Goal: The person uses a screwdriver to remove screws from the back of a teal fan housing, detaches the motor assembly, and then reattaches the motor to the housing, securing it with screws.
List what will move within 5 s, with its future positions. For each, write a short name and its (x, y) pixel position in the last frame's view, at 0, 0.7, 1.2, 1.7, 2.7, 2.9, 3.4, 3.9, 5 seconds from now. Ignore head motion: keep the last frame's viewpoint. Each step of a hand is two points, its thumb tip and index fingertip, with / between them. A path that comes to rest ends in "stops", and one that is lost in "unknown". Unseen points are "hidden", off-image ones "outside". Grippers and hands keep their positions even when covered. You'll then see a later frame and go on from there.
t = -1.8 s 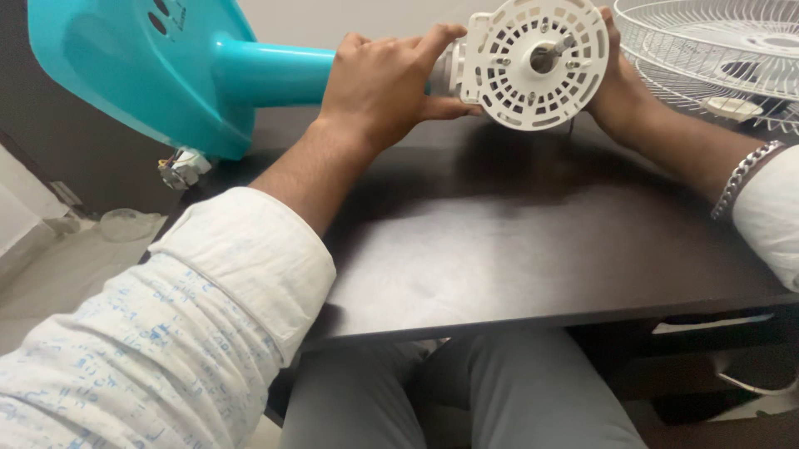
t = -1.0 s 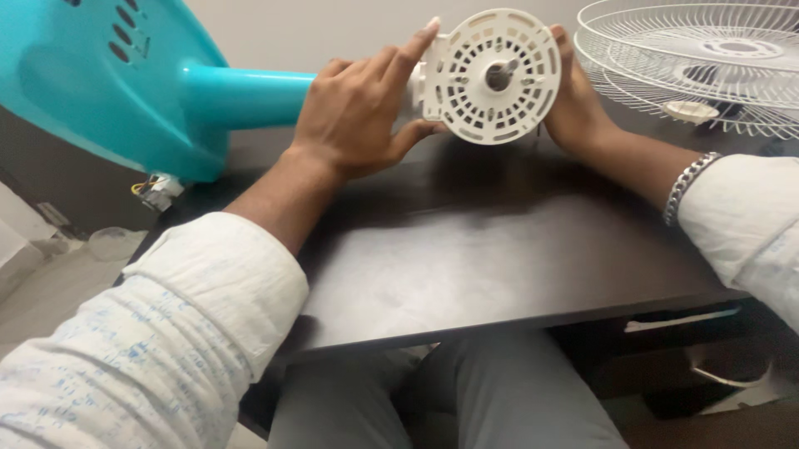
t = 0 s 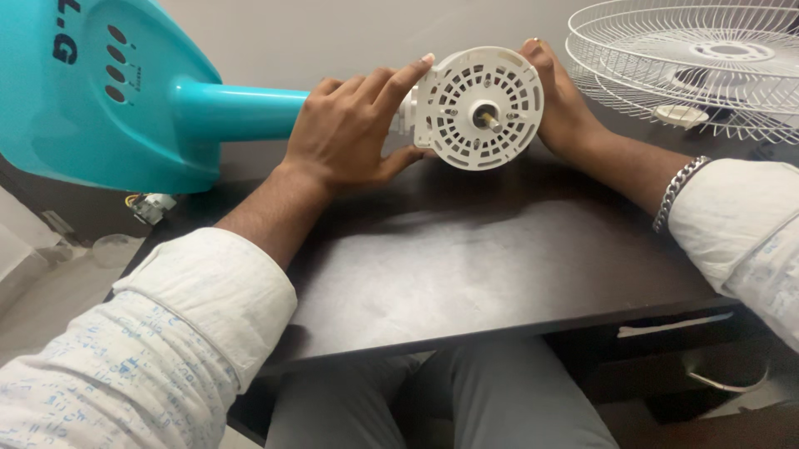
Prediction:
teal table fan body with white motor: (292, 114) (298, 112) (295, 115) (308, 115) (306, 114) (305, 113) (301, 112) (310, 115) (301, 110)
left hand: (435, 157)/(424, 57) (428, 173)/(433, 59) (393, 73)/(363, 86) (375, 117)/(352, 173) (372, 145)/(385, 154) (377, 145)/(384, 152) stops
right hand: (541, 48)/(513, 74) (518, 44)/(507, 55) (520, 44)/(513, 60) (519, 46)/(519, 66) (518, 46)/(508, 66) (517, 48)/(508, 67) (498, 94)/(497, 41) (507, 80)/(505, 56) (513, 71)/(524, 61)

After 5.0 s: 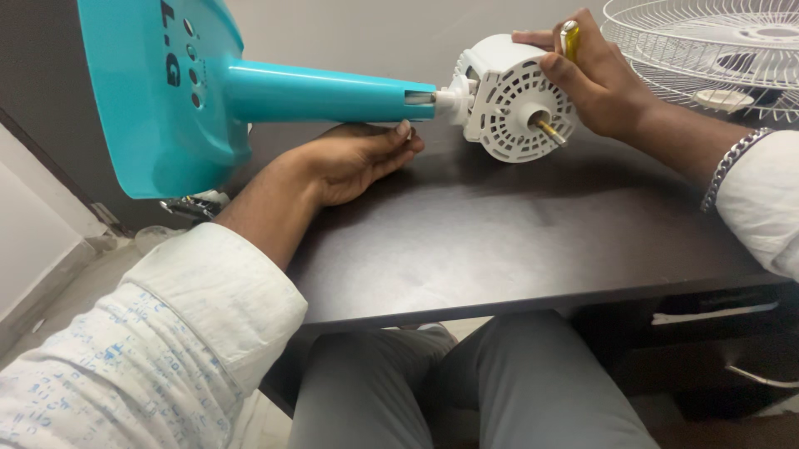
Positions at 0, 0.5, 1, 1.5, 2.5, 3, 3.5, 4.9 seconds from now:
teal table fan body with white motor: (335, 96) (334, 98) (319, 72) (301, 52) (358, 68) (375, 89) (386, 87) (392, 105)
yellow-handled screwdriver: (571, 42) (570, 42) (570, 44) (576, 55) (604, 6) hidden hidden (699, 89)
left hand: (407, 126)/(415, 138) (408, 126)/(411, 129) (388, 88)/(386, 86) (361, 31)/(345, 48) (392, 35)/(419, 66) (416, 59)/(433, 87) (459, 23)/(423, 22) (442, 117)/(399, 78)
right hand: (545, 56)/(555, 46) (543, 55)/(559, 46) (537, 53)/(552, 47) outside/(541, 23) outside/(528, 23) (578, 14)/(531, 55) (570, 40)/(539, 76) (657, 103)/(639, 116)

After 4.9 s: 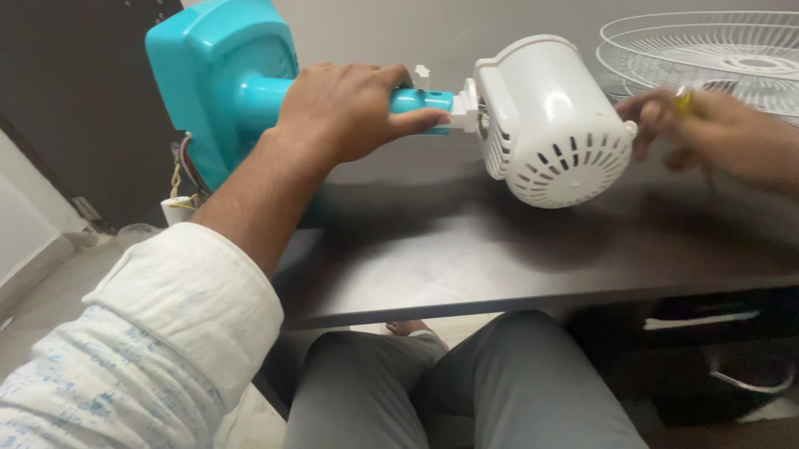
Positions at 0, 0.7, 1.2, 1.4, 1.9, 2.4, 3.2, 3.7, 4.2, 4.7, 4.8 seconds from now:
yellow-handled screwdriver: (683, 106) (670, 126) (670, 172) (681, 177) (692, 188) (691, 184) (717, 180) (700, 184) (725, 218) (707, 166) (715, 167)
left hand: (441, 120)/(400, 81) (444, 118)/(402, 84) (446, 120)/(403, 87) (445, 142)/(404, 87) (436, 153)/(397, 95) (437, 153)/(396, 93) (436, 151)/(395, 94) (434, 150)/(393, 98) stops
right hand: (644, 117)/(627, 128) (637, 130)/(625, 143) (639, 106)/(615, 138) (637, 131)/(624, 127) (636, 130)/(625, 147) (631, 113)/(637, 166) (629, 127)/(625, 148) (638, 113)/(628, 163) (617, 117)/(609, 163) (621, 112)/(647, 162) (621, 115)/(637, 161)

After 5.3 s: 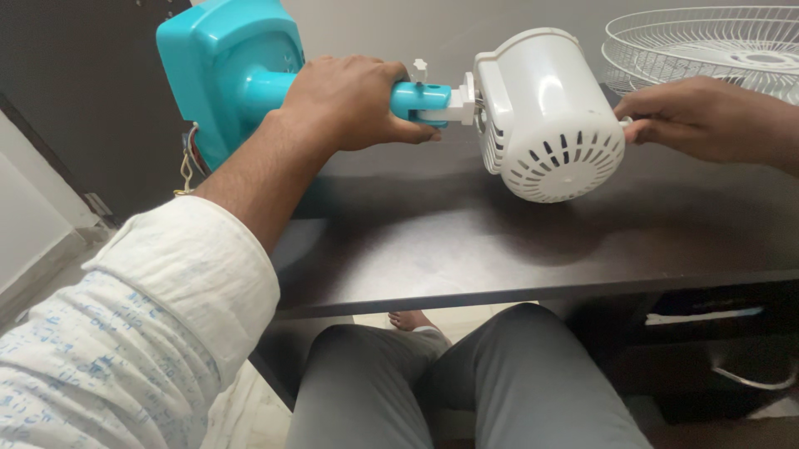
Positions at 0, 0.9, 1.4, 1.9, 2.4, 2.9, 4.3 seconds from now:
right hand: (618, 135)/(618, 132) (617, 137)/(619, 139) (617, 131)/(611, 137) (624, 131)/(634, 149) (623, 128)/(616, 135) (617, 138)/(616, 133) (626, 150)/(620, 121)

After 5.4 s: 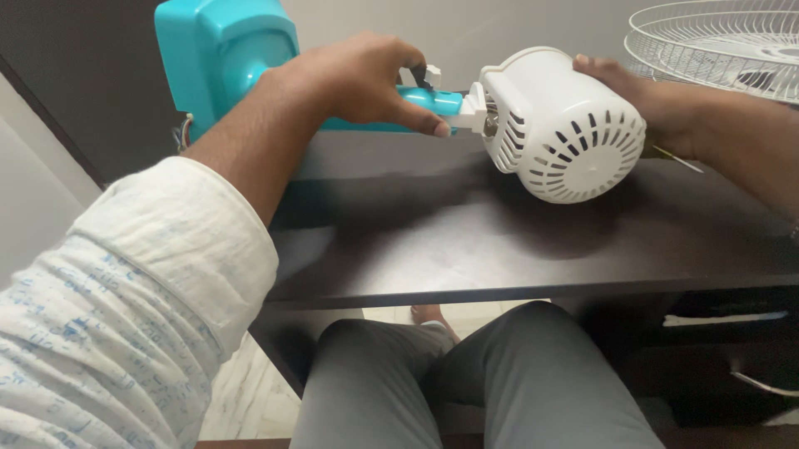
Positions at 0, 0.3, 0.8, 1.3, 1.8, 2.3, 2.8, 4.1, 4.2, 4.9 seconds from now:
teal table fan body with white motor: (402, 102) (393, 91) (396, 78) (400, 90) (410, 105) (408, 106) (407, 105) (399, 116) (401, 120) (393, 117)
yellow-handled screwdriver: (657, 148) (655, 125) (650, 106) (660, 102) (745, 152) (770, 172) (781, 162) (492, 79) (496, 81) (501, 65)
left hand: (434, 141)/(411, 68) (430, 129)/(402, 56) (440, 125)/(425, 49) (438, 134)/(419, 67) (437, 144)/(417, 69) (429, 143)/(414, 72) (439, 147)/(419, 78) (455, 98)/(439, 78) (458, 98)/(439, 77) (471, 99)/(419, 91)
right hand: (582, 50)/(562, 97) (578, 45)/(565, 57) (585, 0)/(554, 39) (578, 13)/(569, 51) (636, 106)/(658, 158) (633, 129)/(630, 140) (640, 123)/(626, 115) (457, 126)/(467, 94) (459, 126)/(469, 97) (462, 132)/(454, 76)

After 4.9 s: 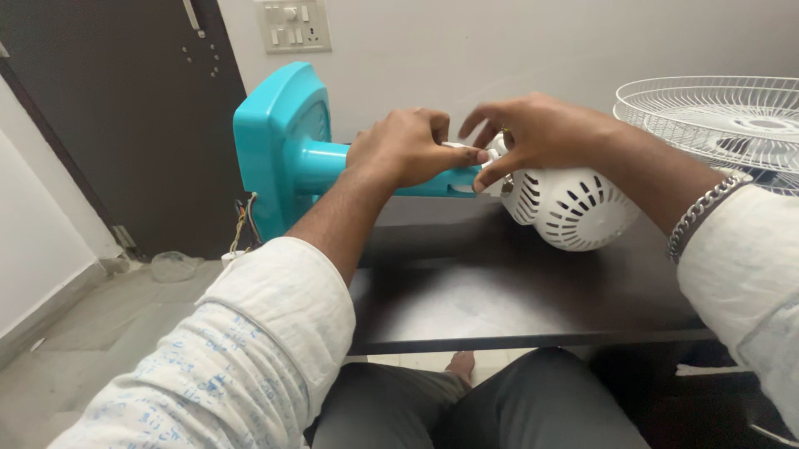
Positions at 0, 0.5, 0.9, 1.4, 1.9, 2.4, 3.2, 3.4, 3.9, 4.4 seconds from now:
yellow-handled screwdriver: (507, 136) (509, 128) (506, 131) (509, 127) (516, 124) (517, 121) (505, 128) (501, 127) (504, 130) (514, 131)
left hand: (482, 164)/(435, 154) (470, 154)/(451, 133) (468, 167)/(436, 135) (452, 149)/(460, 113) (465, 152)/(480, 108) (461, 163)/(476, 124) (444, 174)/(459, 137) (454, 174)/(453, 137) (455, 164)/(452, 139) (468, 166)/(454, 145)
right hand: (473, 191)/(465, 142) (476, 165)/(476, 131) (472, 163)/(465, 144) (469, 156)/(467, 145) (478, 146)/(483, 143) (479, 142)/(481, 140) (464, 155)/(470, 144) (463, 145)/(468, 149) (463, 155)/(465, 144) (478, 155)/(473, 145)

